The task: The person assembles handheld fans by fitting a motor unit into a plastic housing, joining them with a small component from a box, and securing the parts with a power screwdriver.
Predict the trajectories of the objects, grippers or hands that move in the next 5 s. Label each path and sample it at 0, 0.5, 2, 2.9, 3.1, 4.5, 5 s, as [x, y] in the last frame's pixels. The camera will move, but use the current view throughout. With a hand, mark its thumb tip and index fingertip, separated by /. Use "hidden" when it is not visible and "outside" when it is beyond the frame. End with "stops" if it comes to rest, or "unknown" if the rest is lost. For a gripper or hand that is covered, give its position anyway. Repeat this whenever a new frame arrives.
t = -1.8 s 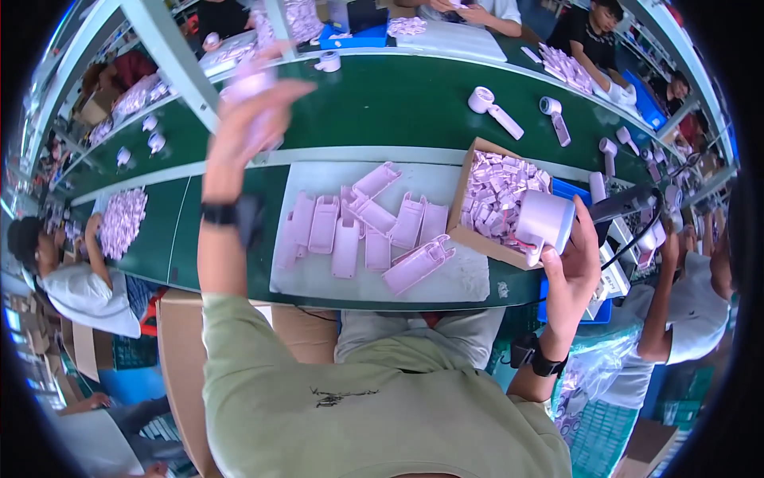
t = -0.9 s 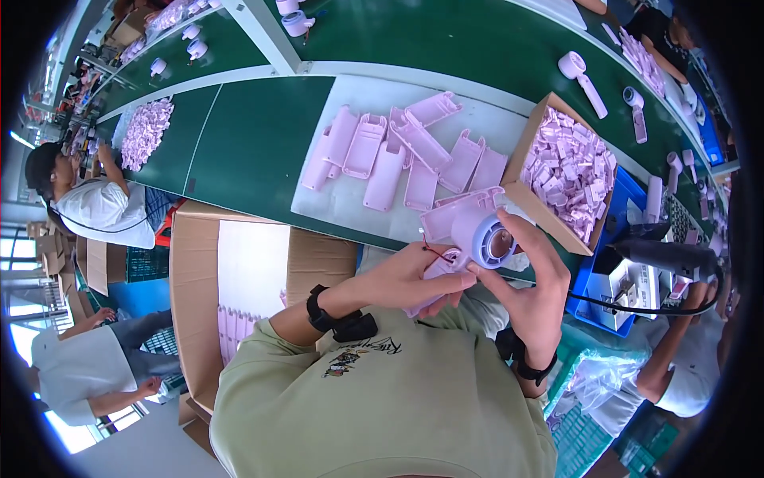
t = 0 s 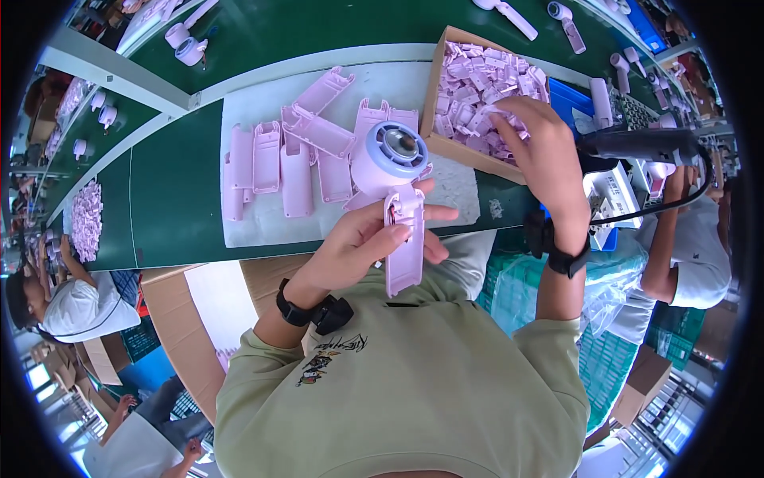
round pink fan motor unit: [389, 155] [420, 157] [412, 130] [511, 190] [508, 190] [500, 201] [515, 199]
pink plastic handle housing: [405, 243] [413, 248] [418, 235] [471, 264] [472, 264] [461, 266] [480, 268]
black power screwdriver: [639, 145] [639, 145] [639, 145] [657, 291] [644, 278] [670, 266] [645, 294]
small pink plastic clip: [499, 117] [416, 210] [428, 189] hidden hidden hidden hidden
left hand: [408, 226]/[433, 182] [421, 235]/[445, 211] [412, 173]/[452, 188] [499, 213]/[508, 241] [499, 213]/[508, 239] [489, 220]/[498, 247] [503, 219]/[510, 243]
right hand: [501, 129]/[500, 114] [434, 225]/[434, 191] [639, 172]/[660, 181] [655, 273]/[659, 268] [649, 303]/[662, 299] [653, 230]/[668, 233] [649, 296]/[640, 300]

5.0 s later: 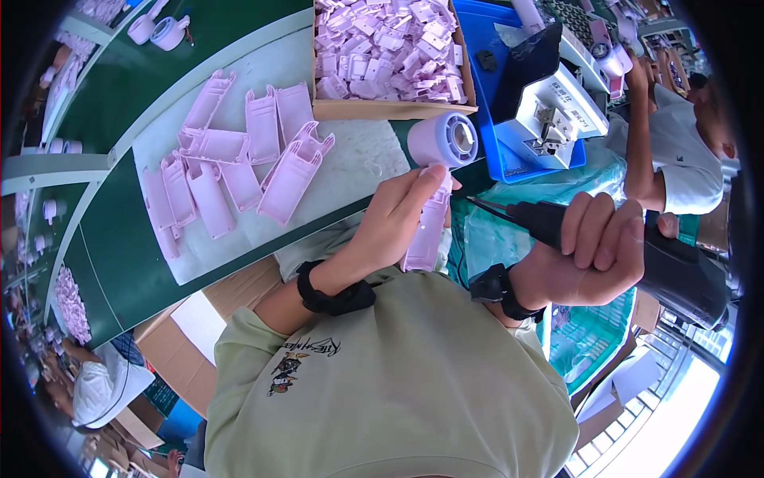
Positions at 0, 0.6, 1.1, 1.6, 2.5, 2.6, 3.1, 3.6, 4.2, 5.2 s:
round pink fan motor unit: [444, 140] [442, 140] [422, 122] [142, 59] [129, 57] stops
pink plastic handle housing: [427, 227] [430, 234] [418, 223] [167, 68] [145, 52] stops
black power screwdriver: [633, 253] [615, 236] [608, 248] [603, 127] [574, 31] stops
round pink fan motor unit: [168, 33] [168, 33] [168, 33] [168, 33] [168, 33] [168, 33] [168, 33] [231, 1] [254, 136] [260, 121]
pink plastic handle housing: [215, 146] [215, 146] [215, 146] [215, 146] [215, 146] [215, 146] [215, 146] [236, 149] [306, 219] [309, 183]
left hand: [431, 168]/[452, 190] [434, 170]/[454, 193] [412, 159]/[431, 181] [147, 53]/[159, 70] [106, 73]/[154, 50] [102, 97]/[136, 78] [192, 144]/[180, 145] [226, 139]/[196, 145] [302, 176]/[334, 182] [313, 184]/[316, 127]
right hand: [639, 225]/[629, 234] [588, 206]/[570, 236] [607, 235]/[649, 204] [581, 101]/[602, 96] [234, 255]/[232, 216] [229, 265]/[221, 228] outside [277, 3]/outside [288, 150]/[289, 83] [359, 121]/[360, 81]

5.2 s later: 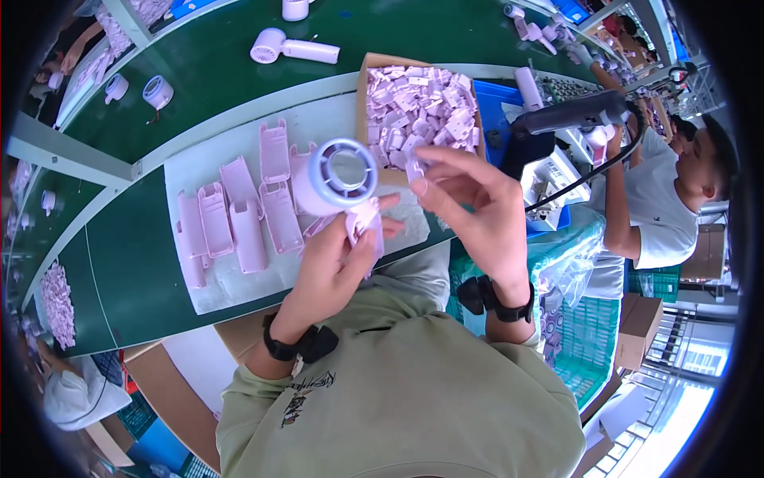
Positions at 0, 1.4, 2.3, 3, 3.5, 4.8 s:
black power screwdriver: [571, 115] [571, 115] [621, 227] [594, 289] [591, 287] [620, 261]
round pink fan motor unit: [335, 176] [295, 208] [439, 208] [455, 204] [460, 202] [454, 208]
pink plastic handle housing: [365, 234] [370, 261] [409, 284] [436, 280] [443, 277] [429, 281]
small pink plastic clip: [414, 165] [330, 232] [418, 251] hidden hidden hidden
left hand: [374, 236]/[376, 189] [312, 237]/[337, 197] [412, 236]/[432, 255] [442, 227]/[459, 242] [447, 225]/[466, 243] [437, 232]/[453, 249]
right hand: [420, 191]/[422, 158] [434, 215]/[476, 165] [609, 198]/[616, 193] [606, 286]/[617, 260] [604, 283]/[614, 258] [621, 235]/[625, 224]

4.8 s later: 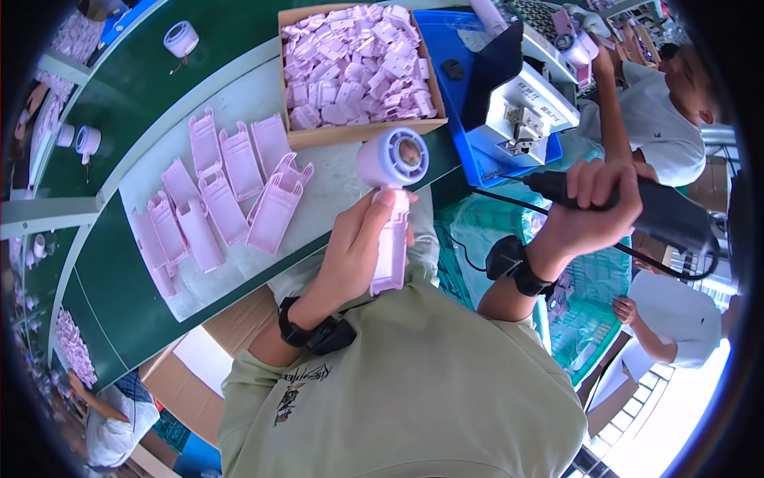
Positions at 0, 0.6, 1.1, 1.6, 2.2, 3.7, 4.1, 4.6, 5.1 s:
black power screwdriver: [627, 202] [569, 245] [564, 241] [552, 235] [596, 161] [439, 19] stops
round pink fan motor unit: [394, 159] [398, 150] [396, 147] [387, 145] [221, 14] outside stops
pink plastic handle housing: [390, 247] [402, 244] [403, 243] [394, 240] [243, 49] [272, 3] stops
round pink fan motor unit: [87, 140] [87, 140] [87, 140] [87, 140] [87, 140] [130, 90] [42, 286] [198, 207] [203, 216]
pink plastic handle housing: [276, 210] [276, 210] [276, 210] [276, 210] [276, 210] [283, 349] [214, 279] [285, 257] [291, 255]
left hand: [384, 191]/[415, 205] [388, 177]/[428, 195] [389, 178]/[426, 195] [382, 181]/[412, 188] [237, 19]/[230, 44] [285, 318]/[308, 301] [214, 244]/[240, 233] [314, 234]/[327, 241] [311, 231]/[331, 235]
right hand: [625, 168]/[628, 154] [607, 254]/[627, 209] [596, 247]/[615, 205] [590, 253]/[611, 198] [552, 133]/[554, 124] [146, 87]/[150, 51] [144, 210]/[101, 165] [303, 214]/[276, 149] [306, 221]/[263, 169]

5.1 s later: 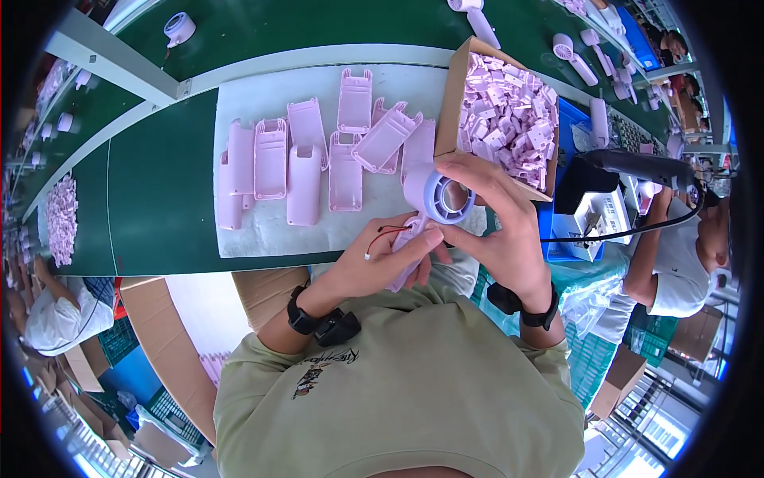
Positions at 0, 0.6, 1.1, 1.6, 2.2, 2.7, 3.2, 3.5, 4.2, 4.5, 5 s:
black power screwdriver: [636, 166] [636, 166] [636, 166] [636, 166] [636, 166] [642, 170] [665, 300] [662, 278] [645, 313] [643, 308] [635, 313]
round pink fan motor unit: [439, 192] [401, 161] [392, 162] [398, 173] [439, 181] [476, 168] [560, 199] [566, 212] [537, 211] stops
pink plastic handle housing: [409, 251] [387, 244] [408, 243] [409, 259] [435, 253] [417, 237] [455, 259] [468, 267] [490, 271] [495, 271] [504, 271]
small pink plastic clip: hidden hidden [439, 203] [402, 221] [432, 212] [422, 187] [456, 219] [471, 230] hidden hidden hidden
left hand: [439, 240]/[443, 249] [339, 197]/[421, 180] [408, 239]/[433, 196] [410, 244]/[427, 204] [423, 204]/[452, 193] [409, 169]/[448, 177] [449, 199]/[472, 217] [468, 210]/[484, 231] [502, 218]/[509, 241] [504, 218]/[511, 240] [511, 219]/[517, 239]
right hand: [441, 229]/[444, 171] [499, 144]/[493, 126] [466, 220]/[463, 204] [427, 245]/[419, 227] [443, 230]/[407, 240] [618, 142]/[644, 151] [663, 276]/[670, 274] [649, 249]/[653, 245] [636, 310]/[648, 287] [632, 301]/[645, 276] [641, 320]/[656, 290]

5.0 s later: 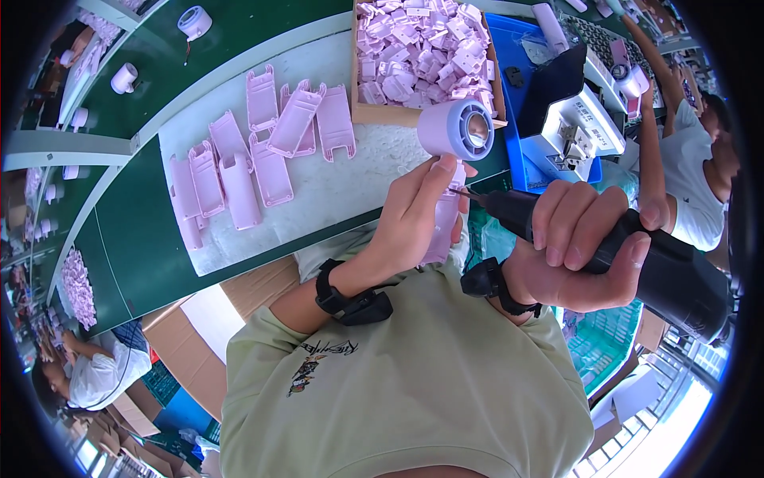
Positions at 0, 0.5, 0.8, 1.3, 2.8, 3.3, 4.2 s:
black power screwdriver: [621, 249] [622, 245] [618, 253] [602, 240] [581, 38] stops
round pink fan motor unit: [456, 129] [458, 125] [458, 129] [459, 116] outside stops
pink plastic handle housing: [445, 220] [446, 218] [447, 222] [450, 206] outside stops
round pink fan motor unit: [124, 79] [124, 79] [124, 79] [124, 79] [124, 79] [169, 36] [302, 194]
pink plastic handle housing: [184, 188] [184, 188] [184, 188] [184, 188] [184, 188] [181, 195] [383, 246]
left hand: [446, 156]/[471, 179] [444, 154]/[471, 177] [443, 158]/[471, 181] [438, 147]/[460, 162] [197, 180]/[173, 172] [201, 182]/[188, 196] [424, 267]/[414, 247]
right hand: [646, 255]/[660, 203] [650, 254]/[666, 204] [648, 257]/[661, 209] [667, 258]/[668, 215] [481, 110]/[533, 101] [178, 40]/[186, 14] [405, 180]/[436, 124]

